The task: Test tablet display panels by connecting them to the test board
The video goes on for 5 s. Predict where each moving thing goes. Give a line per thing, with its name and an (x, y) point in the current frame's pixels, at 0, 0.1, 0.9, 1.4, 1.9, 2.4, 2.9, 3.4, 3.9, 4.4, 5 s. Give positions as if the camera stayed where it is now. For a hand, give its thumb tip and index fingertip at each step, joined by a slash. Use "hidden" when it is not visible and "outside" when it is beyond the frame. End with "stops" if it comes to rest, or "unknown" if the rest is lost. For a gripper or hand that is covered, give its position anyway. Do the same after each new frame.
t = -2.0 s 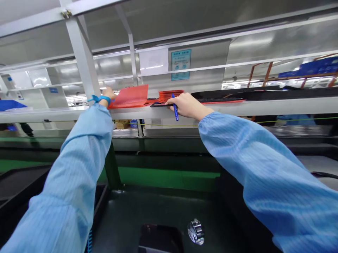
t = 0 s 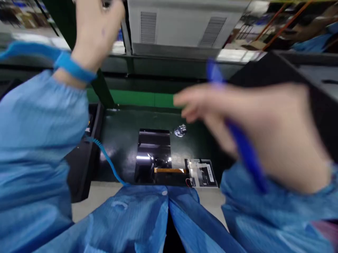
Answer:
blue marker pen: hidden (207, 175) (202, 174) (200, 178) (199, 178) (199, 178) (198, 178) (197, 177) (197, 178) (190, 176) (182, 177)
tablet display panel: (154, 156) (154, 156) (141, 162) (155, 157) (159, 155) (164, 155) (162, 154) (161, 154) (162, 154) (162, 155) (163, 150)
orange flex cable: (170, 170) (170, 170) (205, 166) (191, 173) (185, 169) (182, 169) (181, 169) (181, 170) hidden hidden (188, 161)
left hand: outside (132, 133)/(138, 120) (133, 189)/(132, 175) (153, 183)/(155, 196) (163, 159)/(157, 154) (170, 163)/(164, 181) (177, 166)/(175, 170) (177, 166)/(176, 170) (178, 168)/(177, 171) (160, 178)/(157, 152) (160, 183)/(156, 158)

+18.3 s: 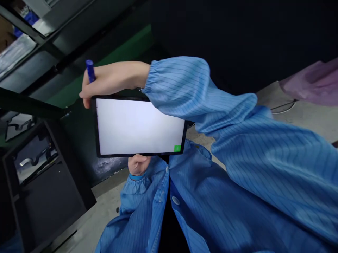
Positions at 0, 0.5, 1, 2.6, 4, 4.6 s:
blue marker pen: (91, 74) (89, 85) (88, 95) (193, 167) (156, 163) (151, 149)
tablet display panel: (140, 126) (130, 132) (131, 127) (129, 130) (137, 133) (139, 134)
clear protective film: hidden hidden hidden (129, 130) (137, 132) (140, 133)
left hand: (144, 157)/(140, 138) (137, 153)/(133, 131) (135, 153)/(131, 130) (97, 135)/(103, 125) (100, 138)/(113, 128) (104, 138)/(117, 126)

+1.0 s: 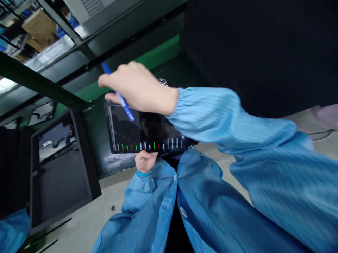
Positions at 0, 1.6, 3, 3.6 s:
blue marker pen: (118, 93) (210, 180) (174, 167) (172, 152)
tablet display panel: (148, 128) (146, 131) (153, 135) (156, 136)
clear protective film: hidden (146, 131) (154, 134) (157, 135)
left hand: (147, 154)/(146, 131) (117, 130)/(122, 122) (119, 133)/(132, 126) (123, 134)/(135, 125)
right hand: (106, 94)/(107, 86) (189, 172)/(192, 175) (156, 158)/(155, 161) (153, 147)/(148, 139)

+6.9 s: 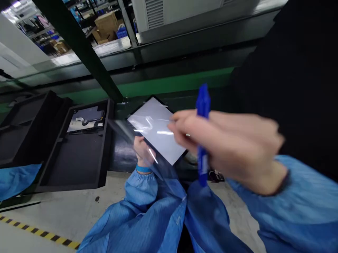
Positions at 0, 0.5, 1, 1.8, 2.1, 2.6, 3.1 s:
blue marker pen: (203, 135) (229, 104) (241, 112) (238, 100) (226, 114) (281, 110) (218, 123)
clear protective film: (151, 144) (176, 145) (181, 149) (185, 141) (183, 152) (188, 145) (178, 155)
right hand: (179, 127)/(169, 134) (188, 104)/(201, 101) (193, 110)/(211, 108) (191, 101)/(210, 99) (190, 111)/(204, 110) (207, 104)/(234, 102) (191, 116)/(201, 117)

